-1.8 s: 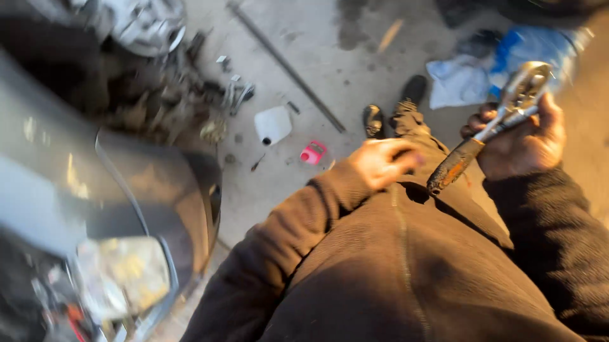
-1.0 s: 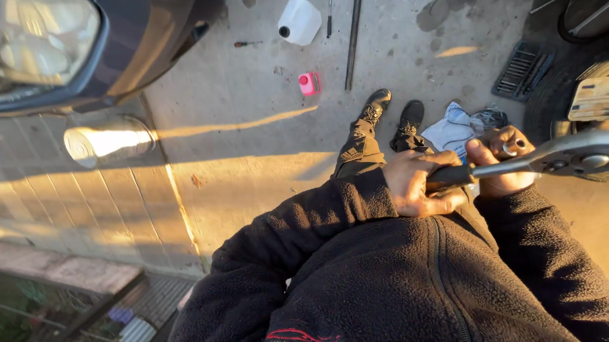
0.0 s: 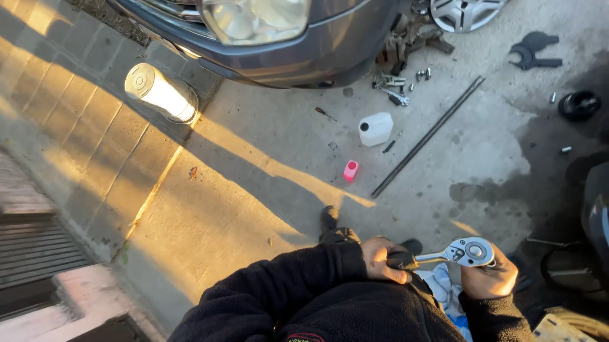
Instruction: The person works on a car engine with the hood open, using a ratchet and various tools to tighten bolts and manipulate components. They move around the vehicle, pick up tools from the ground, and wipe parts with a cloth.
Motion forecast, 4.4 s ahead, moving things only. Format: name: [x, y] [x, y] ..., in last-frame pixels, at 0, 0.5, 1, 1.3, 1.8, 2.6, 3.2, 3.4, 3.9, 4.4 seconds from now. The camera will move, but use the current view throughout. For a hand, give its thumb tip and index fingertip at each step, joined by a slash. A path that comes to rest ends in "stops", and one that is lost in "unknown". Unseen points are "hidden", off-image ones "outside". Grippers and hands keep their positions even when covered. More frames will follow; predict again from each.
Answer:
ratchet wrench with dark grip: [438, 256] [283, 190] [266, 142] [253, 98] [231, 26] hidden hidden hidden hidden [98, 263]
chrome bit-holder socket: [388, 213] [332, 174] [264, 81] [262, 14] [275, 8] [276, 3] [267, 23] [246, 53] [173, 131] [132, 228]
left hand: [405, 281]/[409, 265] [259, 212]/[269, 206] [258, 131]/[265, 129] [234, 51]/[246, 44] outside outside outside outside [198, 100]/[208, 94] [155, 189]/[162, 185]
right hand: [459, 251]/[467, 244] [309, 172]/[319, 179] [261, 72]/[259, 72] outside [268, 11]/[277, 7] outside/[271, 8] [265, 22]/[269, 20] [243, 49]/[250, 47] [172, 130]/[175, 126] [121, 232]/[135, 227]

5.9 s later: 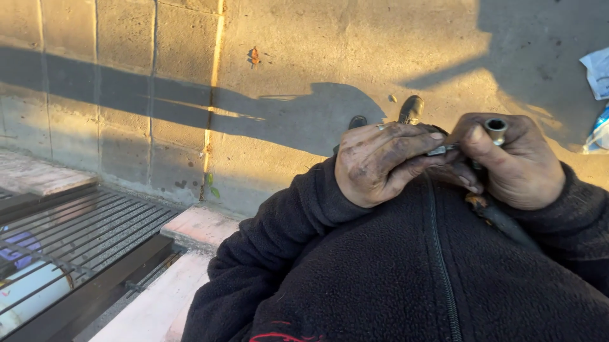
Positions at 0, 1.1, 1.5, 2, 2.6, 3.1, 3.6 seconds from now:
ratchet wrench with dark grip: [502, 222] [608, 222] outside outside outside outside hidden
chrome bit-holder socket: [494, 132] [604, 122] outside outside outside hidden hidden
short hex-shank bit: [440, 150] [555, 113] outside outside outside hidden hidden
left hand: [431, 165]/[435, 140] [544, 117]/[569, 99] outside outside unknown
right hand: [472, 134]/[452, 161] [580, 115]/[555, 132] outside outside outside unknown

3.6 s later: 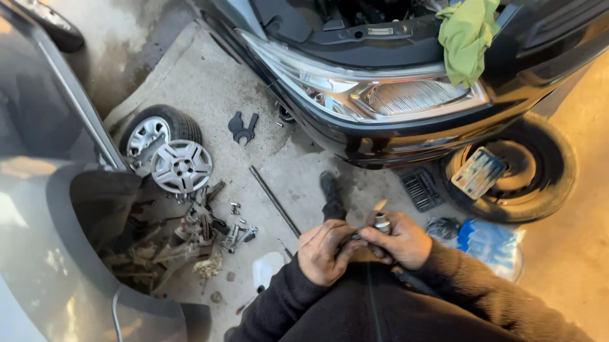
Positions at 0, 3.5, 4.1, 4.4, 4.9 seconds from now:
chrome bit-holder socket: [383, 224] [404, 313] [446, 307] [447, 306] [529, 322]
short hex-shank bit: hidden hidden [423, 285] [452, 284] [501, 284]
long steel driver bit: hidden [433, 257] [449, 257] [467, 290] [574, 327]
left hand: [356, 241]/[353, 226] [427, 252]/[428, 254] [439, 267]/[466, 248] [457, 304]/[465, 296] outside
right hand: [363, 231]/[365, 240] [392, 307]/[386, 307] [428, 290]/[431, 291] [426, 294]/[434, 286] [515, 297]/[505, 295]

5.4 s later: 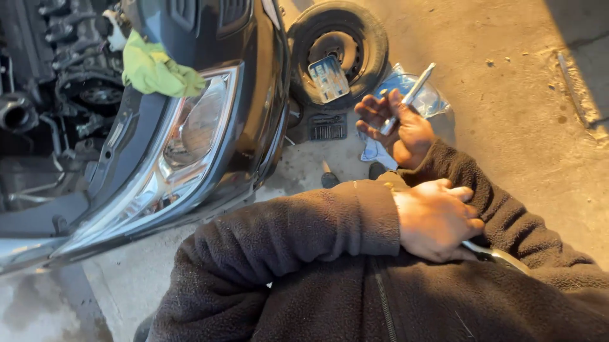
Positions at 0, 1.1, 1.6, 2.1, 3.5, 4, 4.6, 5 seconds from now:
ratchet wrench with dark grip: [493, 255] [400, 142] [357, 133] [350, 149] [337, 175] [328, 178] [341, 172] [357, 181]
chrome bit-holder socket: [393, 121] [438, 120] [423, 143] [413, 155] [373, 162] [344, 172] [352, 170] [369, 179]
short hex-shank bit: [383, 93] [454, 73] [416, 106] [403, 122] [417, 75] [378, 135] [360, 133] [356, 137]
long steel driver bit: [420, 84] [481, 77] [462, 83] [441, 99] [398, 134] [368, 154] [364, 157] [381, 168]
left hand: [466, 262]/[466, 233] [418, 164]/[401, 116] [389, 171]/[423, 151] [394, 186]/[418, 168] [352, 201]/[360, 164] [345, 193]/[362, 150] [353, 177]/[360, 160] [371, 184]/[378, 169]
right hand: [398, 94]/[388, 102] [467, 73]/[451, 79] [438, 100]/[414, 109] [418, 118]/[404, 130] [427, 71]/[417, 80] [386, 131]/[383, 133] [362, 134]/[363, 133] [358, 137]/[361, 134]

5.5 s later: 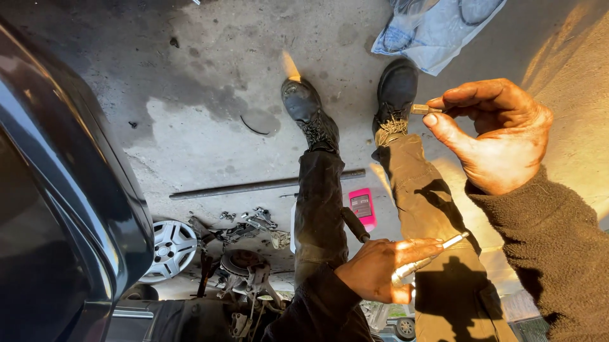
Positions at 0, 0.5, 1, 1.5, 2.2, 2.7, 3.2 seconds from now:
short hex-shank bit: [424, 109] [429, 109] [427, 111] [423, 107] [380, 106] [423, 115] [433, 128]
right hand: [433, 117]/[451, 103] [436, 117]/[454, 104] [436, 116]/[452, 107] [431, 113]/[444, 104] [390, 112]/[396, 100] [435, 115]/[434, 114] [447, 129]/[455, 130]

